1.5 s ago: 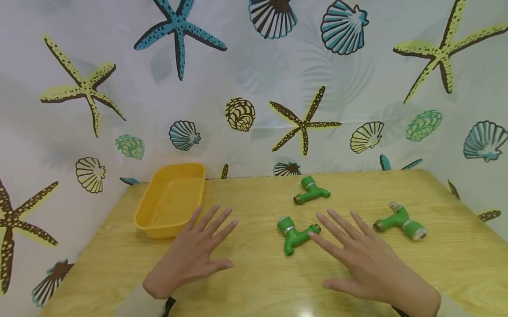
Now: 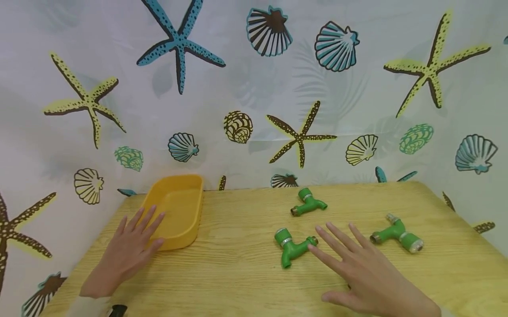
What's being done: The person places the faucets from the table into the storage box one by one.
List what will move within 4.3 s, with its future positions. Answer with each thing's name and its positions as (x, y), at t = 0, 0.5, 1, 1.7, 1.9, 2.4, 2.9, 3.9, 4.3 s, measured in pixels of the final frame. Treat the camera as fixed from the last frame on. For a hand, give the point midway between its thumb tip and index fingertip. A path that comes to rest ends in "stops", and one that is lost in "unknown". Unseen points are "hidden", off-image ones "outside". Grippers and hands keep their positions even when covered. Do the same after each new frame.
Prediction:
left hand: (172, 220) (156, 216) unknown

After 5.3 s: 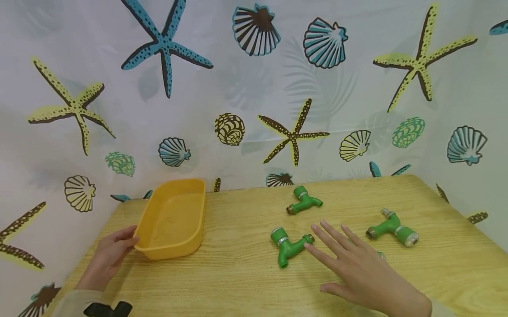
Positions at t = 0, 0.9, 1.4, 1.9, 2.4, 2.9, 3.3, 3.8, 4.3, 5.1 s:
yellow plastic storage box: (172, 219) (182, 220) (183, 221) (188, 221) (192, 223) (195, 224) (197, 227) (200, 231) (207, 240) (220, 249)
left hand: (146, 227) (155, 229) (158, 230) (162, 230) (165, 231) (168, 233) (169, 235) (172, 240) (178, 250) (190, 260)

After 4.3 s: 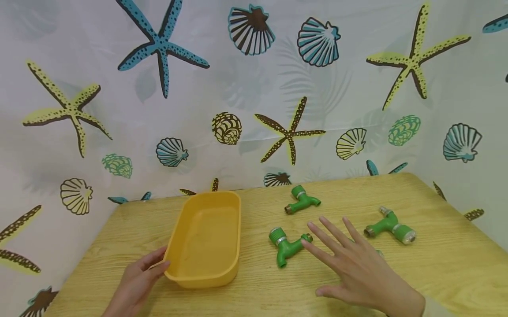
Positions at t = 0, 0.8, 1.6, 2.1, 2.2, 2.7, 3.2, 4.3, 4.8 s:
yellow plastic storage box: (205, 239) (217, 248) (228, 248) stops
left hand: (176, 248) (187, 258) (194, 259) stops
right hand: (305, 260) (306, 260) (305, 258) (300, 252) (298, 251) (291, 250) (287, 241) (278, 234) (278, 237)

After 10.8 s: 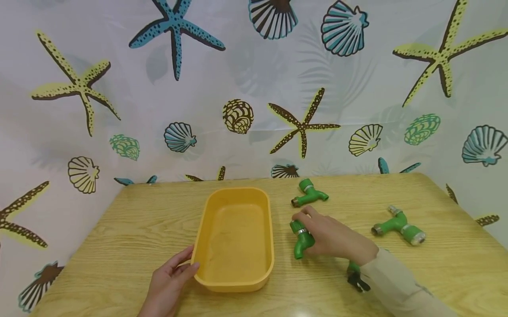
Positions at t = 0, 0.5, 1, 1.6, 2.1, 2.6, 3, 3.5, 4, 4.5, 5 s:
green faucet: (305, 239) (306, 236) (307, 230) (301, 228) (292, 237) (290, 241) (289, 240) (288, 236) (285, 237) (277, 240) (275, 241)
right hand: (297, 233) (300, 228) (300, 222) (294, 220) (284, 227) (281, 231) (282, 231) (282, 227) (279, 228) (270, 232) (267, 232)

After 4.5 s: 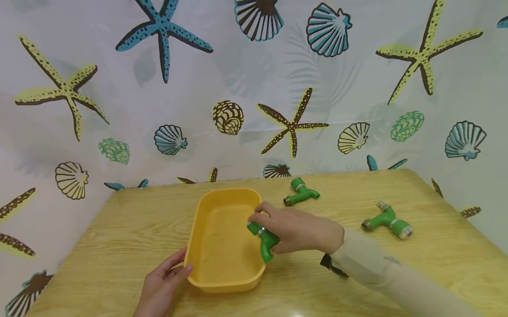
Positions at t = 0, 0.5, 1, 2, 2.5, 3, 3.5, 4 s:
green faucet: (269, 239) (266, 240) (253, 241) (235, 251) (233, 258) (235, 264) stops
right hand: (262, 231) (259, 232) (248, 232) (230, 244) (227, 250) (229, 255) stops

